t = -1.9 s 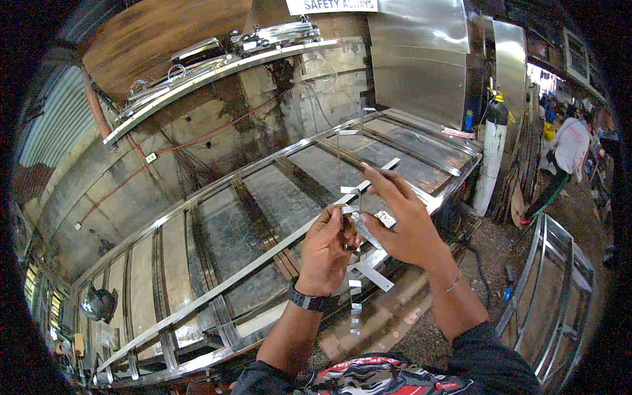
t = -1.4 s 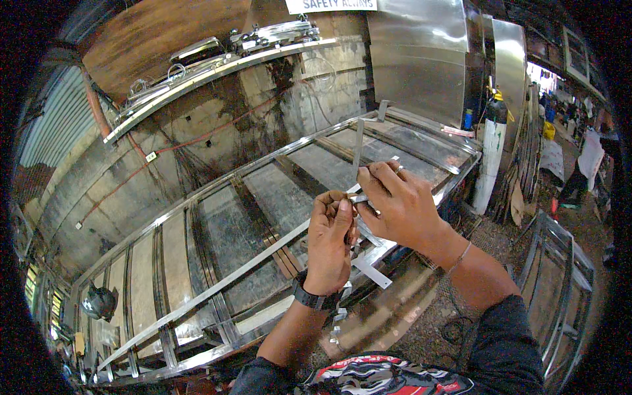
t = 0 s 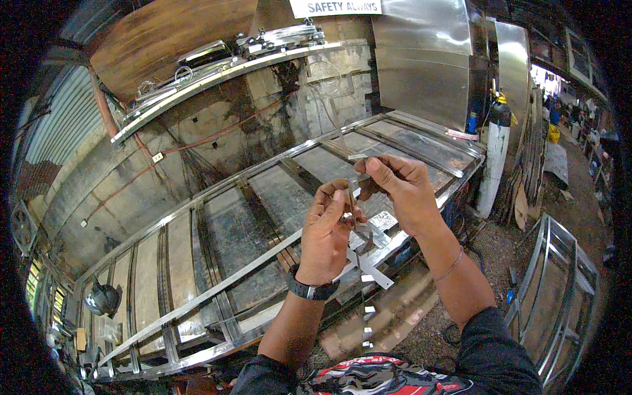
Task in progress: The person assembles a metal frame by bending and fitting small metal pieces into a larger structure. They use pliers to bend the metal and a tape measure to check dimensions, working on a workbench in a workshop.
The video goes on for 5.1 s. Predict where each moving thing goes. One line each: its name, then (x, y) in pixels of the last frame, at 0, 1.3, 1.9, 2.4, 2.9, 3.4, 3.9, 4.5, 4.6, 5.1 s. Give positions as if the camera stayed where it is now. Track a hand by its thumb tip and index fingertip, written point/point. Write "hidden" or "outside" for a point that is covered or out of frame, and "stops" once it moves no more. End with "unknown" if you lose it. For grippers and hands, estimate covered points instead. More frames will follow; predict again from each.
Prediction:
thin bent metal strip: (355, 209) (349, 201) (343, 212) (343, 216) (343, 218) (337, 211) (347, 224) (338, 220) (332, 215) (324, 195)
left hand: (332, 190)/(345, 182) (328, 193)/(351, 192) (320, 181)/(358, 208) (323, 197)/(354, 206) (316, 198)/(351, 208) (310, 191)/(342, 198) (284, 169)/(318, 157) (297, 167)/(309, 150) (310, 181)/(326, 173) (311, 181)/(324, 200)
right hand: (368, 165)/(359, 169) (377, 108)/(342, 125) (349, 137)/(332, 142) (328, 161)/(337, 154) (328, 163)/(339, 154) (343, 163)/(342, 131) (346, 231)/(339, 233) (332, 227)/(327, 228) (333, 226)/(328, 220) (336, 182)/(329, 139)

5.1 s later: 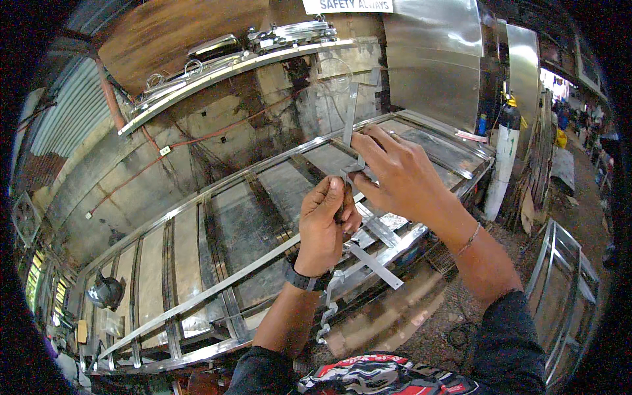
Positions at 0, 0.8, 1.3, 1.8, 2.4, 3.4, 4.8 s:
thin bent metal strip: (346, 193) (354, 194) (339, 192) (340, 193) (259, 234) (240, 219) (317, 255)
steel locking pliers: (334, 243) (334, 243) (334, 243) (334, 243) (334, 243) (332, 240) (367, 256)
left hand: (333, 177)/(346, 197) (344, 179)/(352, 206) (325, 175)/(338, 201) (327, 184)/(339, 212) (247, 237)/(262, 249) (235, 222)/(247, 226) (328, 254)/(326, 254)
right hand: (358, 180)/(353, 135) (366, 184)/(364, 151) (361, 179)/(362, 126) (367, 152)/(351, 150) (355, 261)/(354, 254) (341, 249)/(342, 244) (373, 271)/(371, 271)

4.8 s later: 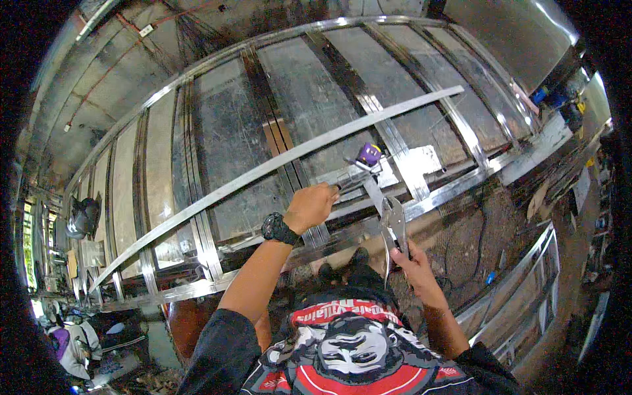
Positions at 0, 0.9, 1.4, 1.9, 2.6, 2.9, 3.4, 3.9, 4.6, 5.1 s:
thin bent metal strip: (321, 195) (324, 205) (326, 199) (330, 196) (332, 201) (331, 199) (330, 194) (326, 189) (315, 180) (321, 183)
steel locking pliers: (394, 232) (383, 221) (371, 228) (366, 216) (362, 216) (360, 214) (357, 209) (354, 200) (355, 198) (354, 189)
left hand: (337, 197)/(334, 194) (340, 204)/(333, 207) (338, 201)/(336, 208) (342, 197)/(339, 206) (341, 203)/(340, 210) (340, 199)/(340, 206) (338, 195)/(340, 201) (334, 191)/(336, 196) (324, 183)/(324, 188) (325, 183)/(321, 184)
right hand: (393, 251)/(389, 245) (385, 244)/(384, 232) (367, 254)/(368, 235) (366, 239)/(369, 207) (363, 236)/(361, 211) (361, 235)/(357, 216) (358, 229)/(357, 212) (357, 221)/(360, 205) (361, 206)/(361, 197) (369, 178)/(369, 173)

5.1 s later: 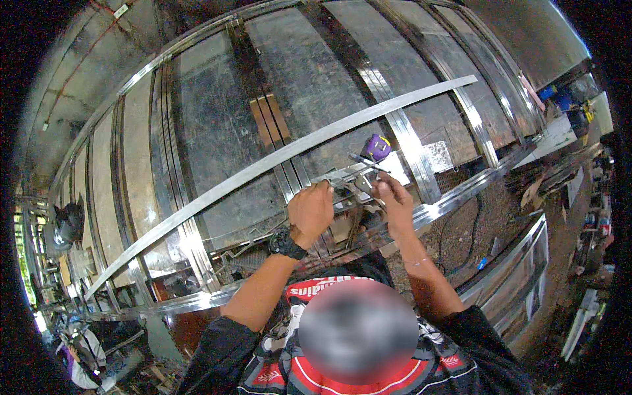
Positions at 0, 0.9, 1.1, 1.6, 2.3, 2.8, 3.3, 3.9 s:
thin bent metal strip: (326, 190) (344, 202) (342, 203) (344, 203) (341, 199) (327, 200) (322, 196) (315, 198)
steel locking pliers: (363, 195) (356, 215) (356, 215) (356, 215) (356, 215) (356, 215) (356, 210) (409, 218)
left hand: (332, 191)/(325, 190) (356, 204)/(342, 187) (356, 206)/(343, 187) (351, 209)/(344, 191) (351, 204)/(336, 184) (343, 198)/(321, 182) (340, 195)/(317, 181) (334, 195)/(313, 177)
right hand: (380, 183)/(379, 175) (393, 183)/(376, 187) (394, 183)/(376, 189) (393, 179)/(376, 189) (390, 175)/(369, 180) (360, 206)/(383, 187) (362, 217)/(355, 208) (401, 225)/(393, 190)

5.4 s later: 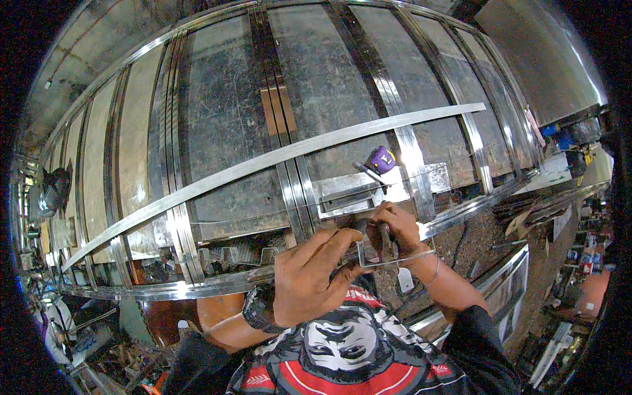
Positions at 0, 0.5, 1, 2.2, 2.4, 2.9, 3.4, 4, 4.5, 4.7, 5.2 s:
thin bent metal strip: (351, 252) (354, 250) (351, 220) (352, 191) (351, 192) (343, 185) (332, 190) (335, 191) (333, 200) (330, 200) (335, 197)
steel locking pliers: (387, 244) (387, 244) (408, 201) (413, 186) (410, 188) (412, 182) (417, 193) (417, 200) (423, 216) stops
left hand: (357, 268)/(355, 234) (363, 268)/(360, 231) (361, 243)/(353, 203) (361, 200)/(357, 178) (357, 199)/(353, 178) (350, 187)/(344, 159) (337, 202)/(338, 153) (339, 205)/(341, 160) (338, 206)/(339, 164) (336, 208)/(333, 173) (334, 206)/(329, 198)
right hand: (369, 237)/(370, 221) (362, 243)/(363, 222) (386, 221)/(393, 186) (394, 180)/(392, 172) (390, 182)/(386, 172) (397, 167)/(392, 163) (414, 208)/(433, 187) (405, 210)/(430, 199) (401, 174)/(385, 171) (393, 171)/(380, 169) (367, 195)/(356, 175)

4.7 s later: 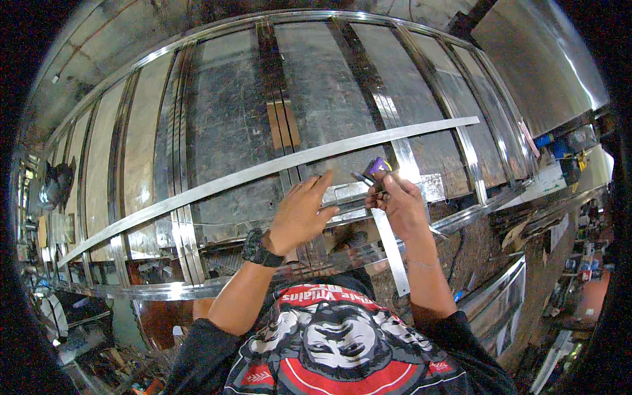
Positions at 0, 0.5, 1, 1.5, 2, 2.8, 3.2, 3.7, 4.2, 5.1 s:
thin bent metal strip: (330, 202) (335, 200) (341, 204) (342, 210) (348, 203) (349, 206) (343, 200) (323, 209) (322, 206) (309, 184)
steel locking pliers: (417, 219) (417, 219) (417, 219) (417, 219) (417, 219) (417, 219) (417, 219) (417, 219) (416, 214) (405, 234)
left hand: (335, 210)/(334, 178) (334, 208)/(329, 201) (344, 215)/(340, 210) (342, 228)/(345, 220) (345, 218)/(345, 213) (338, 227)/(348, 215) (346, 221)/(346, 205) (321, 217)/(317, 206) (322, 204)/(320, 196) (309, 185)/(316, 179)
right hand: (389, 176)/(376, 175) (365, 197)/(354, 180) (352, 193)/(342, 189) (356, 201)/(343, 206) (356, 196)/(344, 194) (360, 196)/(347, 203) (362, 187)/(349, 194) (379, 190)/(360, 182) (400, 211)/(419, 190) (397, 261)/(395, 224)

